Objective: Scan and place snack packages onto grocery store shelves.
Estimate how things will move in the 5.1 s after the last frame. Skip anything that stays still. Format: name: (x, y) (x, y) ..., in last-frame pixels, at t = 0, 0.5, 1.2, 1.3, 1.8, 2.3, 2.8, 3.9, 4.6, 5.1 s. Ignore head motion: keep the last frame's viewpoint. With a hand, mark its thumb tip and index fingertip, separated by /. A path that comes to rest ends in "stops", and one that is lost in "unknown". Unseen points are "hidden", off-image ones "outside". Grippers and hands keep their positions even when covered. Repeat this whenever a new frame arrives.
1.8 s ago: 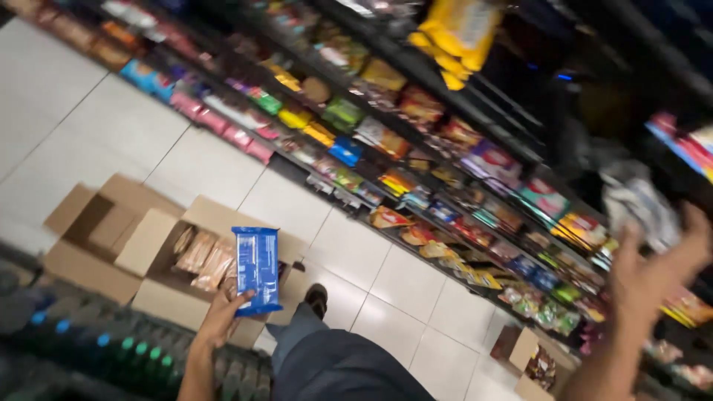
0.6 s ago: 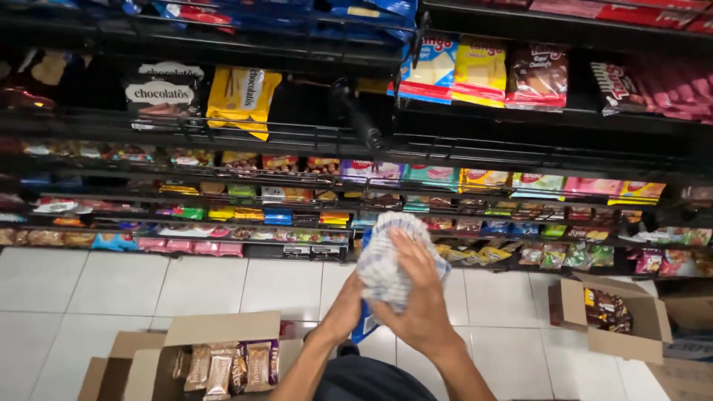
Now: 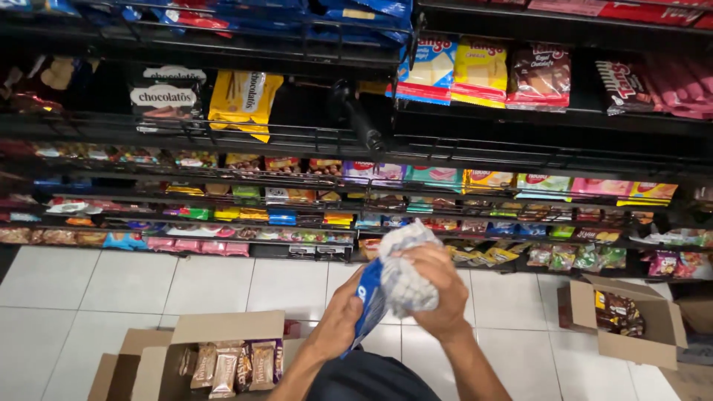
blue Oreo wafer package: (369, 301) (388, 298) (367, 289) (367, 321) (339, 242) (336, 243) (363, 293) (322, 254) (356, 329) (354, 317)
white checkered cloth: (408, 271) (435, 260) (448, 257) (383, 253) (377, 277) (370, 293) (387, 222) (373, 321) (377, 270) (368, 271)
left hand: (357, 298)/(381, 265) (361, 326)/(387, 280) (339, 272)/(380, 275) (346, 264)/(385, 264) (313, 227)/(363, 229) (310, 236)/(355, 237) (341, 265)/(378, 274) (314, 245)/(326, 241) (351, 277)/(380, 278) (349, 263)/(379, 262)
right hand: (389, 282)/(414, 261) (433, 269)/(449, 243) (436, 271)/(460, 240) (380, 288)/(403, 234) (371, 307)/(359, 290) (376, 318)/(363, 296) (388, 243)/(384, 213) (378, 338)/(360, 298) (374, 288)/(372, 263) (366, 303)/(365, 270)

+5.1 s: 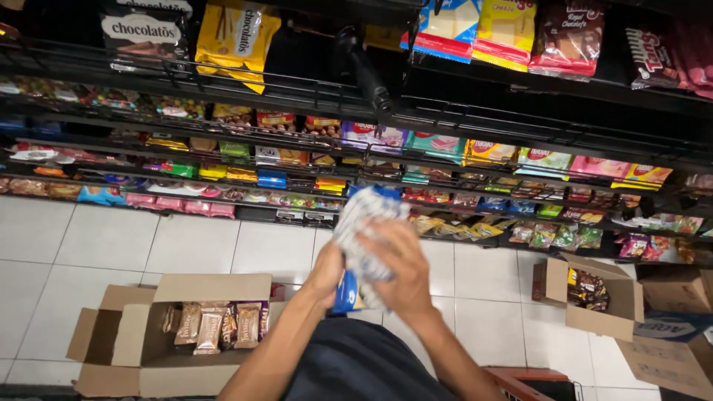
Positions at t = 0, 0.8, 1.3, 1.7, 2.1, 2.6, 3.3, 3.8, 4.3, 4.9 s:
blue Oreo wafer package: (349, 278) (352, 257) (355, 256) (353, 278) (318, 227) (312, 247) (309, 236) (295, 216) (289, 188) (328, 215)
white checkered cloth: (369, 234) (380, 240) (376, 273) (365, 240) (330, 299) (474, 106) (487, 113) stops
black handheld barcode scanner: (364, 71) (364, 71) (364, 71) (364, 71) (364, 71) (364, 71) (368, 69) (435, 170) (380, 261) (391, 257)
left hand: (346, 225)/(377, 225) (322, 227)/(356, 233) (335, 232)/(353, 226) (341, 243)/(368, 237) (284, 221)/(333, 211) (281, 230)/(326, 219) (272, 215)/(325, 207) (270, 207)/(302, 185) (276, 193)/(274, 168) (334, 235)/(347, 212)
right hand: (364, 266)/(367, 233) (377, 263)/(383, 222) (375, 299)/(375, 261) (354, 265)/(356, 235) (337, 314)/(327, 284) (452, 115)/(459, 81) (372, 106)/(394, 74) (421, 215)/(452, 199) (368, 271)/(364, 260) (384, 258)/(374, 250)

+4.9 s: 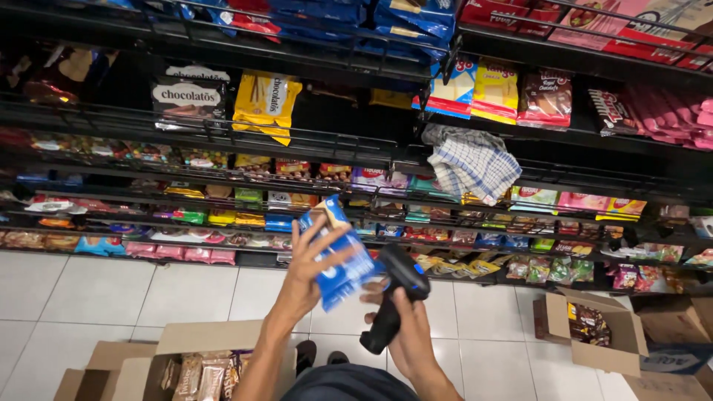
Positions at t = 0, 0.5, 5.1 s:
blue Oreo wafer package: (338, 253) (361, 262) hidden
black handheld barcode scanner: (397, 292) (425, 276) (409, 296)
left hand: (343, 272)/(355, 248) (331, 259)/(344, 237) unknown
right hand: (390, 293)/(379, 286) (405, 290)/(418, 270) (405, 291)/(399, 290)

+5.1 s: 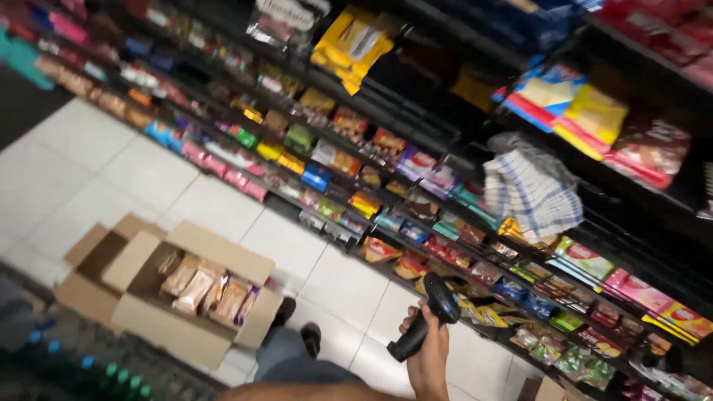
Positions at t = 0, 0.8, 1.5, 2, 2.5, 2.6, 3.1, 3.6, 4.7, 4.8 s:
white checkered cloth: (534, 189) (534, 189) (534, 189) (534, 189) (534, 189) (534, 189) (534, 189) (567, 175) outside outside
black handheld barcode scanner: (429, 315) (387, 291) (390, 296) (436, 220) (431, 85) (429, 83) (433, 83) (448, 93) stops
right hand: (426, 308)/(421, 304) (382, 290)/(382, 288) (383, 306)/(386, 302) (421, 245)/(440, 228) (434, 110)/(457, 90) (433, 102)/(456, 78) (444, 105)/(461, 78) (516, 179)/(570, 145) outside outside

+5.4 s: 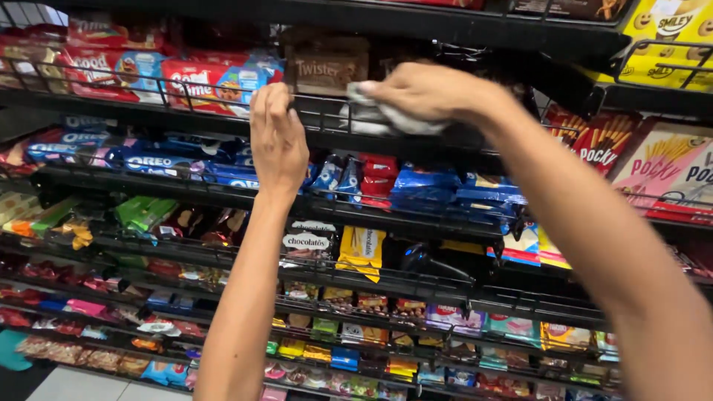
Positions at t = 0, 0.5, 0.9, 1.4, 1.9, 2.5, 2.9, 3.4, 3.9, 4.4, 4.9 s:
white checkered cloth: (390, 114) (361, 100) (445, 123) (433, 101) (479, 92) (472, 107) (419, 109) (501, 108) (378, 90) (367, 84) (427, 95)
left hand: (291, 108)/(284, 87) (292, 103)/(283, 85) (292, 108)/(285, 89) (294, 101)/(286, 78) (293, 97)/(285, 73) (297, 101)/(292, 75) (307, 100)/(298, 79) (301, 98)/(293, 78) (289, 92)/(288, 61) (275, 92)/(257, 40) (290, 101)/(272, 53)
right hand: (365, 90)/(391, 117) (324, 76)/(358, 97) (427, 98)/(445, 123) (363, 92)/(382, 87) (445, 126)/(417, 95) (462, 167)/(444, 134) (402, 171)/(398, 128) (469, 169)/(459, 120) (355, 142)/(336, 97) (346, 141)/(328, 112) (415, 141)/(401, 119)

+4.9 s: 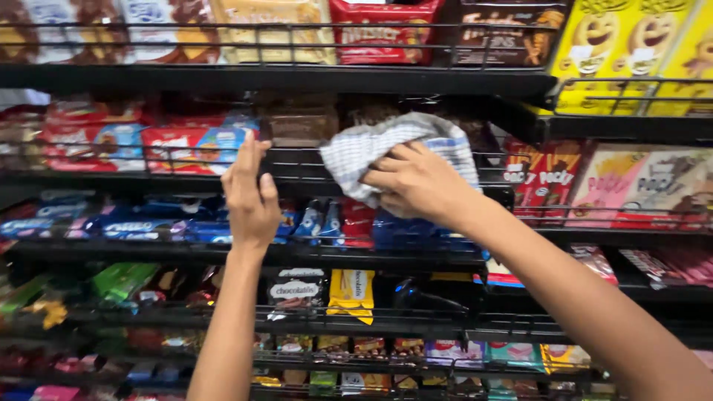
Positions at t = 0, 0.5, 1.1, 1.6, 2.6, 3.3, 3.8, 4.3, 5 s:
white checkered cloth: (396, 154) (493, 159) outside outside outside outside outside outside outside
left hand: (265, 175)/(245, 136) (274, 175)/(254, 142) (316, 334)/(312, 312) outside outside outside outside outside outside
right hand: (385, 200)/(369, 181) (490, 204)/(481, 181) outside outside outside outside outside outside outside

